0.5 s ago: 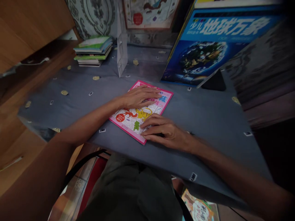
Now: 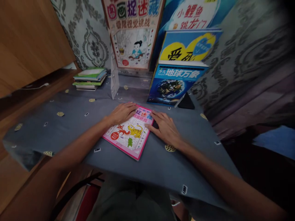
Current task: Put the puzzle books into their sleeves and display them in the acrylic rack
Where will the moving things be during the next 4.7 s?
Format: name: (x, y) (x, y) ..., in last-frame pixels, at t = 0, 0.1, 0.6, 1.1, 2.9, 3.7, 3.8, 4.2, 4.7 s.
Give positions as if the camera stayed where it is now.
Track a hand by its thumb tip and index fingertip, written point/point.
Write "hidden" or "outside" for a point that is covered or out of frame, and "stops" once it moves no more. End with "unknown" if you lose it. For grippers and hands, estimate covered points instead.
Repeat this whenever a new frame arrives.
pink puzzle book: (130, 129) (131, 130) (129, 130) (129, 124) (133, 103) (130, 99) stops
left hand: (135, 113)/(138, 108) (132, 110)/(134, 107) (127, 106)/(129, 102) (128, 104)/(129, 102) (108, 79)/(119, 92) (111, 104)/(113, 101) (111, 103)/(113, 99) (112, 103)/(113, 101) (110, 103)/(112, 102)
right hand: (146, 123)/(148, 114) (146, 123)/(149, 114) (131, 155)/(139, 130) (139, 146)/(142, 126) (151, 112)/(151, 116) (149, 101)/(145, 100) (148, 100)/(145, 100) stops

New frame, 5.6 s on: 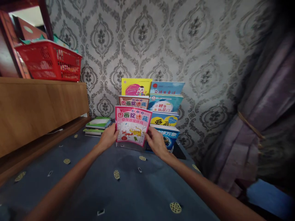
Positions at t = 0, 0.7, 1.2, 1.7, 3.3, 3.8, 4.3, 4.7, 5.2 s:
pink puzzle book: (132, 127) (136, 101) (135, 107) (134, 111) stops
left hand: (118, 130)/(119, 128) (121, 104)/(122, 101) (122, 109)/(123, 106) (123, 109)/(123, 107) (123, 100)/(124, 104) (122, 103)/(123, 106) (123, 103)/(124, 105) (123, 103)/(123, 105) (124, 100)/(125, 104)
right hand: (145, 133)/(144, 133) (150, 105)/(148, 103) (148, 108)/(145, 107) (148, 108)/(145, 101) (143, 97)/(142, 94) unknown

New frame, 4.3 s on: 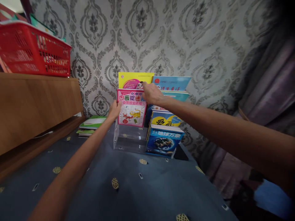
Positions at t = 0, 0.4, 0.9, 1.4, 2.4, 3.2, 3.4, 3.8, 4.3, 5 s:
green puzzle book: (93, 122) (93, 122) (93, 122) (93, 122) (93, 122) (93, 122) (94, 122) (94, 122) (95, 123) (97, 157)
left hand: (120, 101)/(121, 103) (120, 101)/(119, 103) (121, 98)/(123, 102) (119, 99)/(121, 103) (119, 100)/(118, 102) (98, 133)/(97, 130) (99, 129)/(96, 123) (97, 130)/(98, 126) (92, 126)/(91, 127) (101, 156)/(100, 161)
right hand: (146, 92)/(142, 88) (145, 95)/(142, 87) (146, 93)/(142, 85) (146, 97)/(142, 87) (144, 101)/(141, 89) (116, 179)/(112, 177) (116, 179)/(112, 178) (117, 179)/(112, 181) stops

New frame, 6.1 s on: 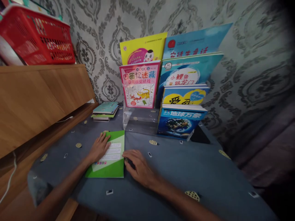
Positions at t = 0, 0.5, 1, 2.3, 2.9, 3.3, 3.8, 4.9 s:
green puzzle book: (109, 153) (136, 181) (193, 198) (172, 193) (170, 192) (170, 194) (176, 198) (177, 201)
left hand: (109, 144)/(109, 137) (133, 164)/(137, 152) unknown
right hand: (126, 162)/(120, 158) (131, 171)/(124, 166) (160, 166)/(152, 155) (159, 180)/(153, 170) (144, 194)/(138, 177) (200, 194)/(188, 177) (223, 214)/(210, 200) outside

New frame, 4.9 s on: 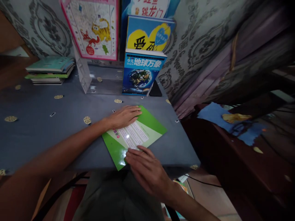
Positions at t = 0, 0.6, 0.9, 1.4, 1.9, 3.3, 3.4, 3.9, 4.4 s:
green puzzle book: (132, 133) (129, 136) (129, 136) (126, 128) (128, 127) (129, 124) (128, 125) (129, 124) (129, 133)
left hand: (137, 118)/(142, 114) (135, 120)/(138, 116) (133, 121)/(138, 116) (130, 110)/(135, 109) (149, 126)/(153, 116) (112, 107)/(121, 107) (112, 108)/(121, 108) (114, 109)/(121, 108) (118, 123)/(123, 119)
right hand: (134, 166)/(122, 159) (141, 117)/(133, 112) (140, 115)/(134, 109) (149, 119)/(143, 111) (157, 111)/(155, 101) (102, 139)/(96, 136) (102, 146)/(94, 143) (109, 148)/(103, 141) (132, 161)/(127, 137)

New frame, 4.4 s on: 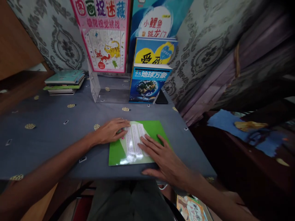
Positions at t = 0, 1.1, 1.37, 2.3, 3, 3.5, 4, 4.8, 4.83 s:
green puzzle book: (138, 141) (146, 107) (145, 107) (139, 133) stops
left hand: (127, 131)/(131, 127) (106, 102)/(115, 105) (117, 97)/(118, 97) (120, 117)/(121, 115) (122, 119)/(123, 115) (122, 119)/(123, 116) (138, 115)/(143, 113) (142, 114)/(147, 112) (142, 114)/(147, 112)
right hand: (142, 171)/(136, 145) (168, 115)/(159, 120) (162, 107)/(153, 109) (149, 127)/(149, 125) (131, 119)/(118, 109) (150, 110)/(143, 106) (150, 110)/(145, 104) (163, 139)/(155, 135) (164, 142)/(156, 138)

